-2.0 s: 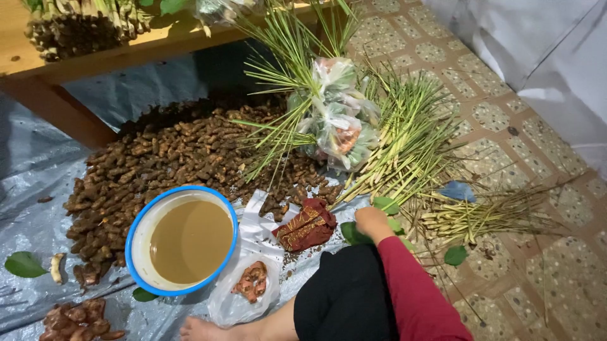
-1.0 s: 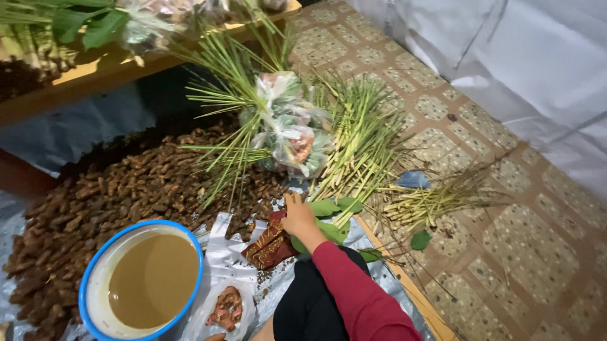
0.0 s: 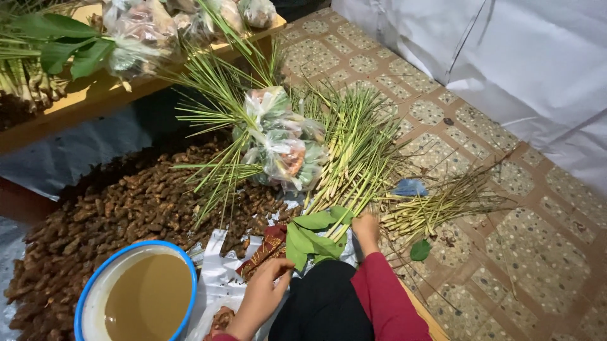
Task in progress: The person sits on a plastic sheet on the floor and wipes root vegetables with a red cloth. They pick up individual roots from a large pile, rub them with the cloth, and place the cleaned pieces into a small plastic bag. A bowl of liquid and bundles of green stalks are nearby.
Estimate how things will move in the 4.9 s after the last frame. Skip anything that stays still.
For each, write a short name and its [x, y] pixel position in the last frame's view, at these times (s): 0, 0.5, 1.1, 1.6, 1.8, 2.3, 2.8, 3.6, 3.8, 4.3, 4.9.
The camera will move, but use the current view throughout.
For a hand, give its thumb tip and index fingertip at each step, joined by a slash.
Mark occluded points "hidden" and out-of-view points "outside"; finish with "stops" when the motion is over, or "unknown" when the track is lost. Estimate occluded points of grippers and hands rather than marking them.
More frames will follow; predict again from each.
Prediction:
bunch of green leaves: [316, 237] [314, 234] [309, 233] [309, 233] [305, 229] [306, 234] [308, 233] [294, 230] [301, 239] [292, 244] [291, 255]
small plastic bag of roots: [219, 320] [219, 320] [219, 320] [219, 320] [219, 320] [219, 320] [219, 320] [219, 320] [219, 320] [219, 320] [219, 336]
single green leaf: [363, 267] [363, 267] [363, 267] [363, 267] [363, 267] [359, 266] [355, 250] hidden hidden hidden hidden
left hand: [286, 275]/[293, 266] [303, 259]/[310, 246] [297, 249]/[301, 247] [299, 247]/[302, 242] [309, 247]/[315, 239] [296, 243]/[299, 240] [304, 244]/[307, 239] [291, 236]/[284, 214] [279, 267]/[278, 255] outside outside
right hand: [357, 222]/[357, 223] [342, 222]/[344, 222] [349, 235]/[348, 241] [338, 228]/[342, 228] [326, 233]/[329, 231] [365, 276]/[358, 260] [361, 248]/[361, 241] [301, 220]/[305, 211] [312, 216]/[315, 208] [310, 227]/[310, 213] [223, 326]/[235, 298]

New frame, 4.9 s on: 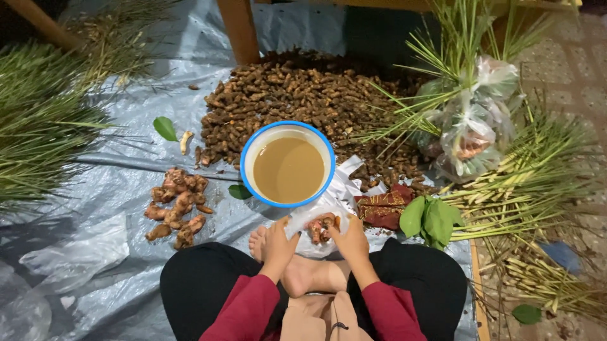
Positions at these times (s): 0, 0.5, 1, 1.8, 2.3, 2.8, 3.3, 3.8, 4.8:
red patterned cloth: [383, 208] [383, 208] [383, 208] [383, 208] [383, 208] [383, 201] [384, 201] [403, 208] [395, 211]
left hand: [298, 232]/[288, 220] [290, 231]/[290, 229] [289, 225]/[290, 218] [294, 240]/[303, 220] [292, 239]/[295, 212] stops
right hand: [330, 226]/[346, 215] [342, 219]/[341, 217] [343, 212]/[340, 221] [341, 235]/[336, 218] [330, 238]/[329, 213] [370, 212]/[378, 205] [387, 200]/[386, 198] [427, 204]/[433, 195] [414, 187]/[419, 189]

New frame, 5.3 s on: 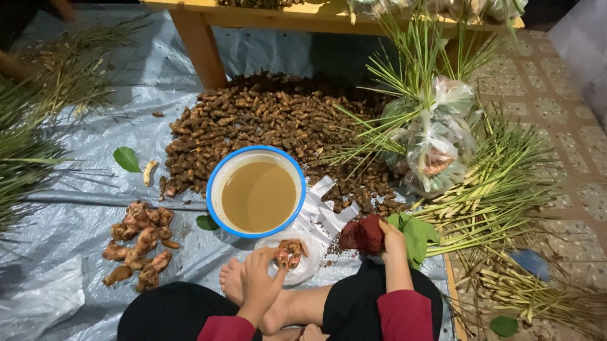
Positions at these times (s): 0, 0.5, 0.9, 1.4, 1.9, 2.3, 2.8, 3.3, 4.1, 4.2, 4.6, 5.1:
red patterned cloth: [363, 235] [372, 231] [375, 226] [374, 218] [367, 225] [361, 238] [355, 239] stops
small orange turmeric root: hidden [338, 207] [347, 202] [346, 203] [343, 216] [340, 229] [341, 232] [341, 237] [346, 238] [346, 238] [340, 234] [341, 241]
left hand: [284, 265]/[278, 252] [336, 213]/[341, 208] [346, 205]/[344, 203] [340, 203]/[341, 210] [335, 217]/[338, 218] [334, 234]/[338, 227] [341, 234]/[337, 230] [342, 236]/[339, 235] [345, 239]/[342, 237] [341, 239]/[339, 236] [335, 234]/[334, 236] [343, 239]/[341, 243]
right hand: [379, 220]/[376, 221] [389, 221]/[389, 219] [391, 223]/[389, 221] [388, 220]/[386, 213] [378, 238]/[374, 218] [363, 249]/[359, 226] [353, 236]/[357, 222] [347, 238]/[348, 233] [356, 236]/[354, 230] [355, 233]/[355, 227] [350, 238]/[353, 225] [350, 241]/[347, 236]

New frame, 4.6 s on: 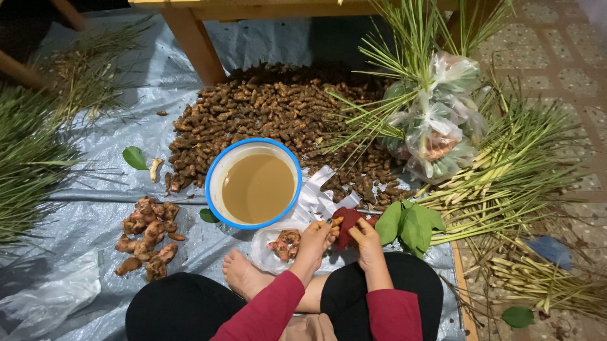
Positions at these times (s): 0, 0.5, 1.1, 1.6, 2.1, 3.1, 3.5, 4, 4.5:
small orange turmeric root: [337, 223] [337, 229] [338, 224] [334, 226] [334, 230] [335, 238] [336, 232] [331, 226] [331, 228]
left hand: [331, 222]/[331, 225] [338, 227]/[337, 231] [332, 226]/[332, 229] [334, 228]/[334, 229] [299, 312]/[296, 311] [338, 240]/[334, 235] [335, 235]/[335, 232] [331, 226]/[329, 220] [335, 228]/[333, 223]
right hand: [346, 226]/[349, 213] [349, 229]/[346, 224] [350, 227]/[349, 219] [355, 221]/[353, 215] [362, 222]/[358, 218] [342, 230]/[344, 222] [351, 227]/[348, 227] [339, 232]/[339, 226] [343, 232]/[341, 231]

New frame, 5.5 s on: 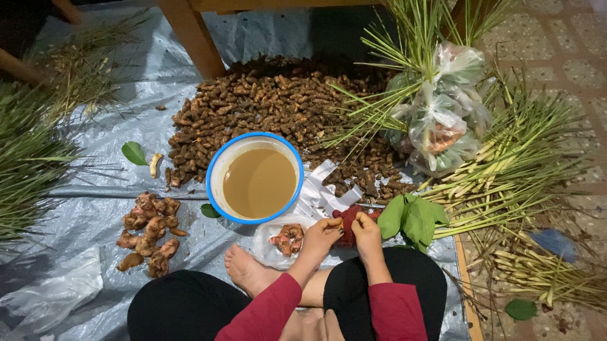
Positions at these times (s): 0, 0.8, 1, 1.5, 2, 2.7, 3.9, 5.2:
left hand: [343, 230]/[339, 220] [339, 227]/[338, 224] [334, 224]/[333, 221] [332, 225]/[333, 222] [337, 230]/[339, 228] [331, 223]/[331, 218] stops
right hand: [354, 222]/[349, 219] [351, 212]/[348, 210] [353, 213]/[352, 210] [339, 221]/[338, 218] [351, 222]/[353, 218] [357, 216]/[355, 207] [339, 221]/[341, 212] [354, 221]/[351, 221]

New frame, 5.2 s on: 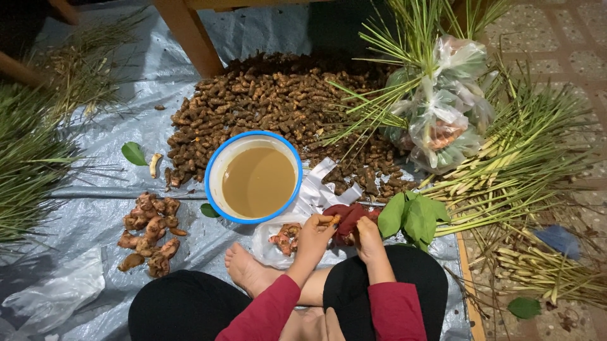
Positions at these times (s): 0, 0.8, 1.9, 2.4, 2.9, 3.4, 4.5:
right hand: [355, 219]/[353, 219] [349, 219]/[349, 211] [345, 224]/[344, 226] [352, 214]/[350, 213] [347, 218]/[346, 211] [342, 222]/[342, 219] [352, 224]/[352, 209]

